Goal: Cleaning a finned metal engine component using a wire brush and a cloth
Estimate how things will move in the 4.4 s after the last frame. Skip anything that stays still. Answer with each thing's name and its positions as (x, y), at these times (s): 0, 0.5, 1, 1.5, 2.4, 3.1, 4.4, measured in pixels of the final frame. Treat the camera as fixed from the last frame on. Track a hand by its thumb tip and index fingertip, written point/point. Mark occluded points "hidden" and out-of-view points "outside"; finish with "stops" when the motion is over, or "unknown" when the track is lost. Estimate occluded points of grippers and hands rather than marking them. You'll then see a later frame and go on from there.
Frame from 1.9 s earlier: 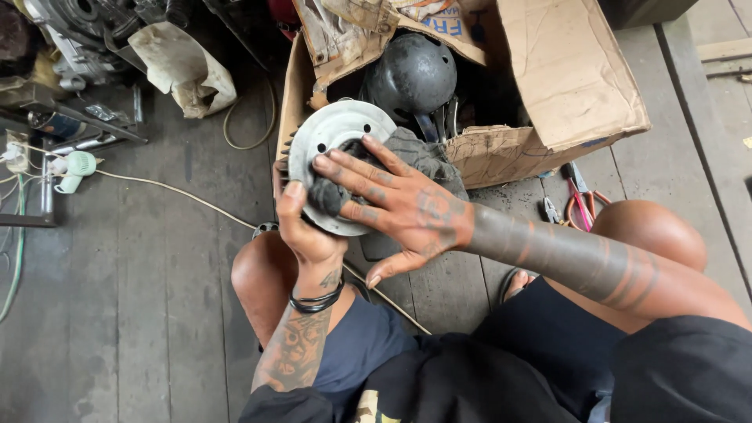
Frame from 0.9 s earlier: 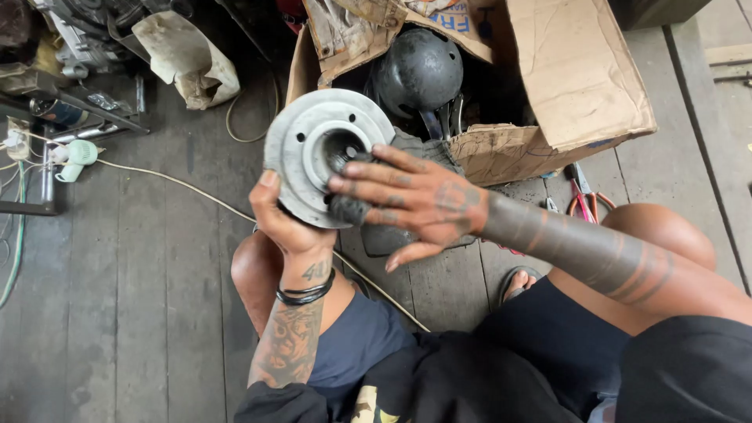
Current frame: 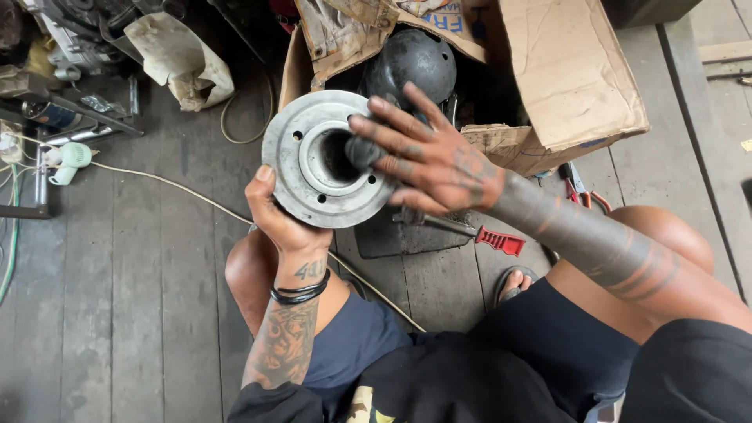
round finned metal cylinder head: (328, 159) (339, 163) (318, 157) (334, 144) (313, 144) (364, 132) (347, 171)
dark grey striped cloth: (364, 150) (422, 155) (354, 157) (347, 148) (336, 206) (312, 148) (337, 88)
left hand: (263, 174)/(293, 136) (293, 193)/(295, 147) (313, 182)/(285, 144) (290, 183)/(293, 141) (258, 185)/(282, 171) (301, 177)/(317, 147) (345, 181)/(334, 138)
right hand: (391, 201)/(355, 153) (423, 126)/(411, 87) (379, 180)/(347, 158) (370, 189)/(345, 171) (361, 233)/(333, 217) (340, 240)/(313, 164) (338, 162)/(313, 82)

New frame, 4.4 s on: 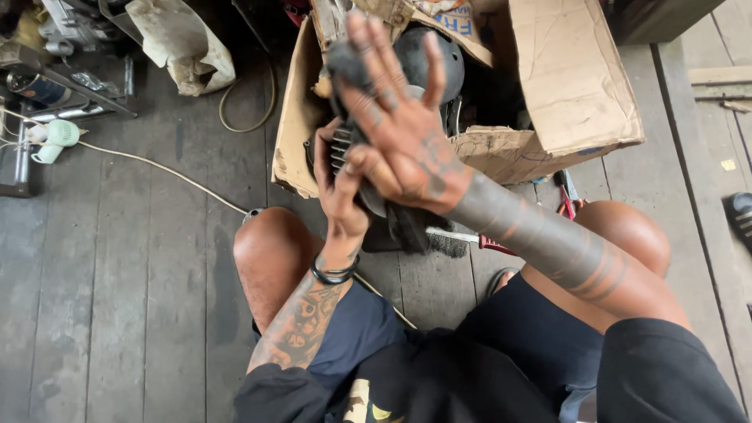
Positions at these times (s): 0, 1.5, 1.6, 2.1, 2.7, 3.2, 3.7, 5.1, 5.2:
round finned metal cylinder head: (353, 159) (369, 163) (376, 165) (368, 137) (343, 124) (339, 127) (337, 166) (350, 200) (361, 185)
dark grey striped cloth: (350, 73) (427, 156) (438, 162) (430, 154) (334, 143) (353, 195) (527, 67) (475, 94) (475, 94)
red-handled wire brush: (464, 240) (464, 240) (464, 240) (464, 240) (464, 240) (464, 240) (464, 240) (453, 157) (454, 152)
left hand: (351, 168)/(342, 126) (313, 160)/(328, 135) (327, 163)/(335, 129) (294, 135)/(320, 111) (293, 150)/(316, 119) (269, 140)/(294, 110) (271, 166)/(300, 142) (322, 171)/(328, 184) (335, 157)/(338, 168)
right hand: (347, 146)/(327, 66) (393, 131)/(388, 91) (392, 134)/(392, 93) (411, 97)/(403, 66) (351, 213)/(336, 150) (391, 220)/(353, 183) (656, 0)/(656, 2) (526, 180)/(519, 166) (524, 168)/(517, 171)

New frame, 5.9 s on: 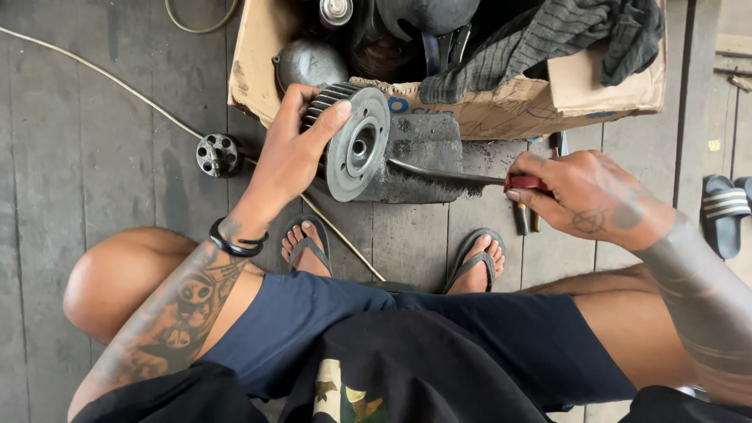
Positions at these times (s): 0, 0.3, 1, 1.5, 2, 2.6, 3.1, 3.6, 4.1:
round finned metal cylinder head: (350, 141) (348, 141) (344, 180) (350, 164) (352, 159) (354, 152) stops
red-handled wire brush: (470, 179) (468, 159) (477, 150) (453, 180) (490, 137) (435, 157) (422, 158) (417, 149) (415, 158)
left hand: (342, 110)/(331, 104) (340, 150)/(318, 87) (367, 146)/(361, 110) (353, 127)/(351, 105) (350, 123)/(354, 100) (346, 130)/(350, 90) stops
right hand: (519, 191)/(522, 181) (538, 182)/(540, 158) (574, 174)/(577, 150) (538, 202)/(539, 181) (550, 233)/(546, 202) (492, 197)/(479, 171) (491, 182)/(457, 158) (489, 180)/(456, 156) (486, 185)/(454, 159)

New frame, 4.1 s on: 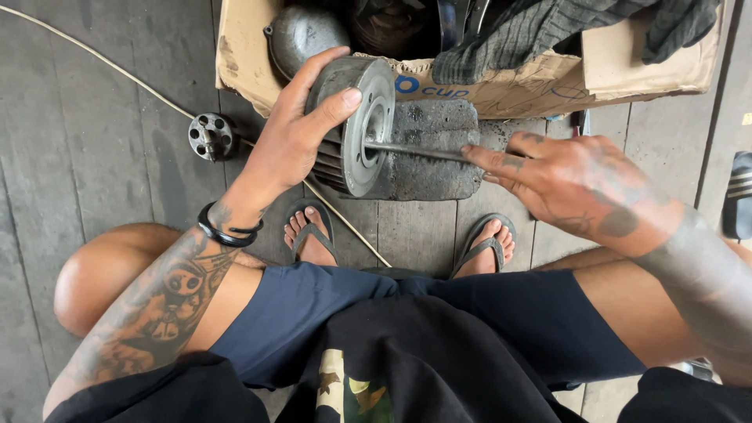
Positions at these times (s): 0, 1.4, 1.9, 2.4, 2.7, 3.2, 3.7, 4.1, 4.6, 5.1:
red-handled wire brush: (441, 154) (446, 153) (449, 144) (450, 142) (450, 130) (443, 147) (444, 152) (442, 142) (446, 149) (450, 133)

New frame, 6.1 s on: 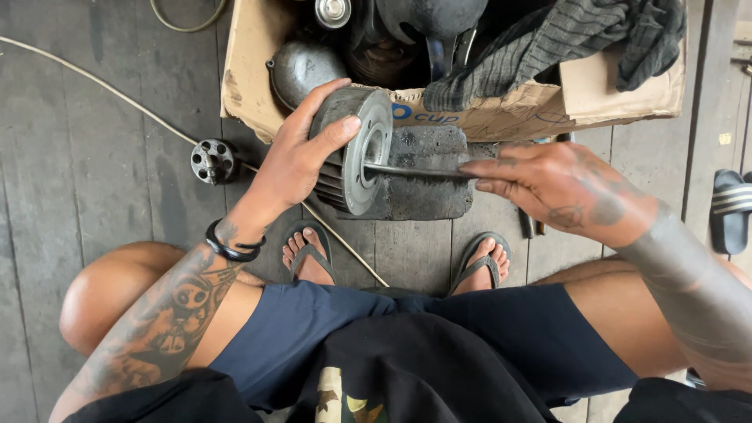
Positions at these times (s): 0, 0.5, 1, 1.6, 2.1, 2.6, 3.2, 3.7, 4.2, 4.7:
red-handled wire brush: (439, 174) (443, 163) (445, 155) (441, 165) (443, 155) (445, 160) (445, 173) stops

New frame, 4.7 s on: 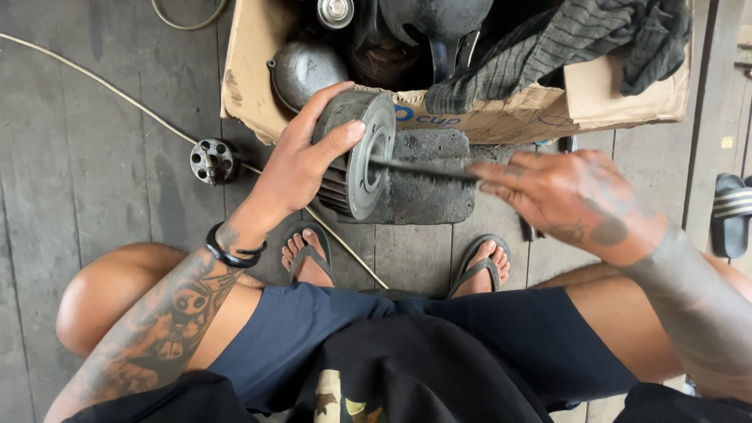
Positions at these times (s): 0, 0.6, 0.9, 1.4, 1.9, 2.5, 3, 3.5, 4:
right hand: (498, 186)/(473, 158) (488, 187)/(467, 165) (486, 194)/(466, 173) (490, 193)/(468, 164) (489, 195)/(466, 165) (484, 191)/(463, 164) (483, 193)/(460, 164) (485, 193)/(463, 166) (494, 194)/(468, 164)

